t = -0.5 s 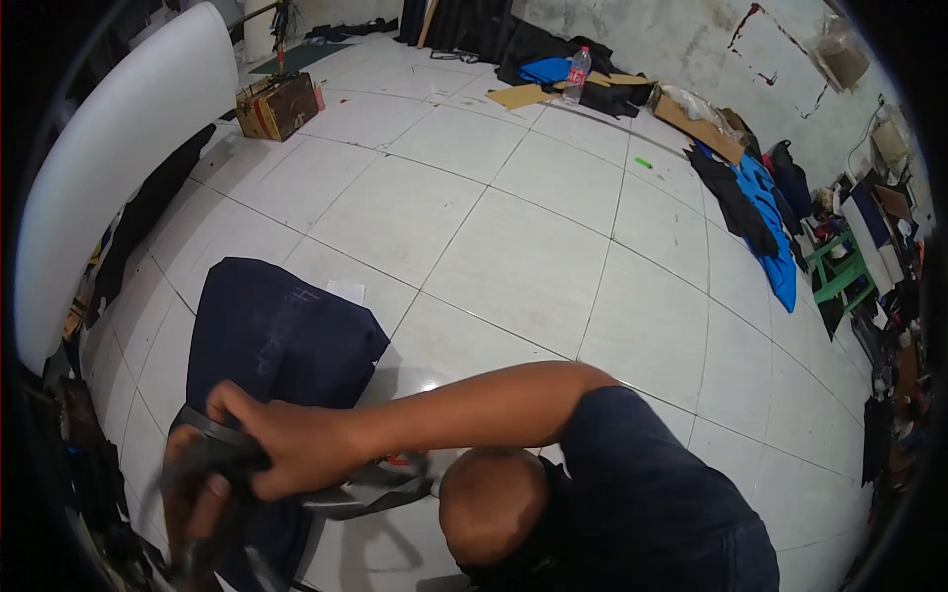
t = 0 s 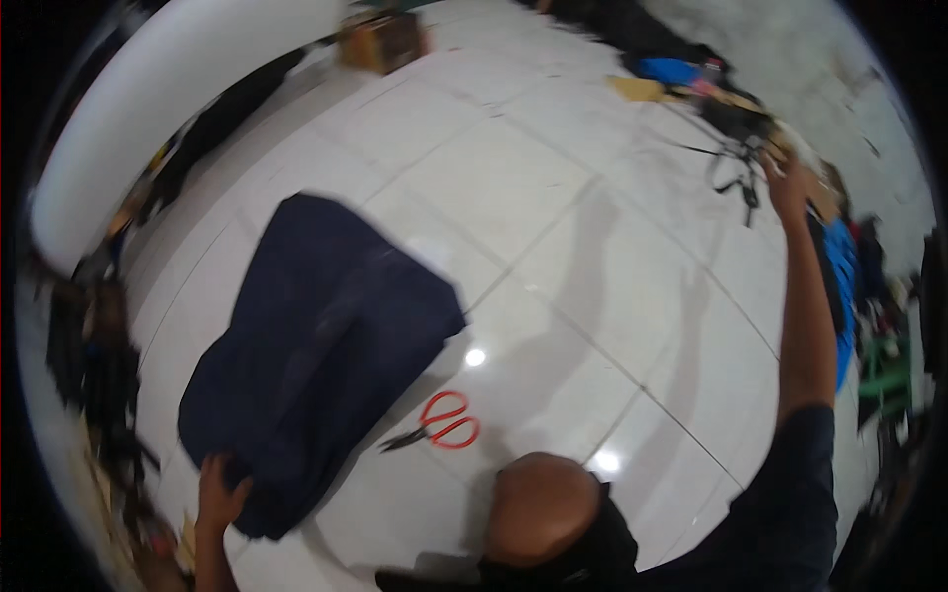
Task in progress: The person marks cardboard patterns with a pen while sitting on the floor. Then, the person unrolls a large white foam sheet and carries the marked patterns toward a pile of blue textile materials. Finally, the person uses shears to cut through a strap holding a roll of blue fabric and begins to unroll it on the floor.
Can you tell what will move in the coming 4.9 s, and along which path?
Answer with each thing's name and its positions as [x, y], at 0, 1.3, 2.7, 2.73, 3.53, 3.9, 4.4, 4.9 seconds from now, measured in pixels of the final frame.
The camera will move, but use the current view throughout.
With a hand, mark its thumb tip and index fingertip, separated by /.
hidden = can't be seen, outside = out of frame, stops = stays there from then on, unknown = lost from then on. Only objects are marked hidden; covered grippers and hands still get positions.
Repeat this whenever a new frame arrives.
navy blue fabric roll: [318, 355] [306, 382] [407, 281] [431, 273] [356, 334] [375, 315] [349, 339] [272, 289]
dark gray strap: [738, 170] [705, 176] stops
left hand: [245, 479]/[225, 451] [217, 496]/[226, 497] [289, 296]/[263, 260] [302, 345]/[285, 315] [332, 487]/[289, 458] [326, 496]/[287, 492] [282, 484]/[296, 472] [152, 397]/[162, 397]
right hand: [756, 156]/[777, 147] [440, 394]/[393, 353] [503, 172]/[520, 161] [509, 164]/[525, 154] [526, 224]/[545, 219] [509, 252]/[510, 255] [510, 223]/[510, 222] [339, 109]/[347, 99]

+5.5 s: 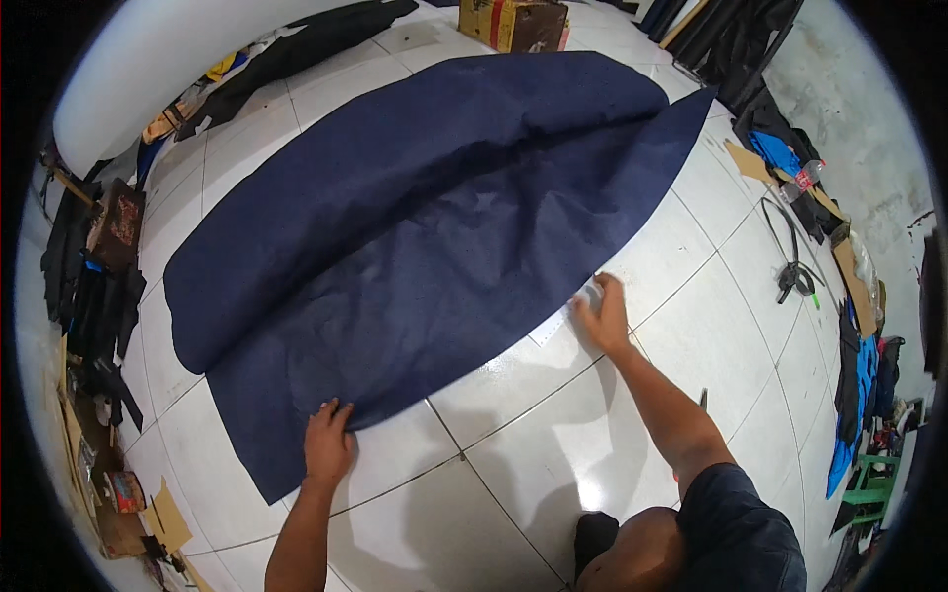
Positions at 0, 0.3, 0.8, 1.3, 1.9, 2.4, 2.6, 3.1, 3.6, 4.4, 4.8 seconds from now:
navy blue fabric roll: [430, 237] [442, 209] [441, 197] [430, 190] [440, 206] [441, 305] [438, 331] [420, 345] [378, 345] [423, 333] [410, 354]
small white paper: [560, 321] [566, 292] [735, 324] [765, 340] stops
left hand: [347, 428]/[342, 401] [267, 397]/[267, 370] [286, 418]/[287, 399] [296, 429]/[297, 414] [294, 440]/[294, 431] [344, 552]/[347, 541] [382, 570]/[379, 557] [370, 536]/[331, 527] [372, 538]/[332, 527] [334, 508]/[294, 493] [335, 542]/[303, 532]
right hand: [573, 294]/[592, 269] [559, 302]/[574, 266] [737, 335]/[741, 334] [596, 302]/[582, 268] [572, 293]/[568, 285] [598, 443]/[600, 434] [602, 457]/[610, 442] [576, 261]/[561, 273] [502, 71]/[511, 97] [447, 281]/[441, 200] [503, 385]/[490, 341]

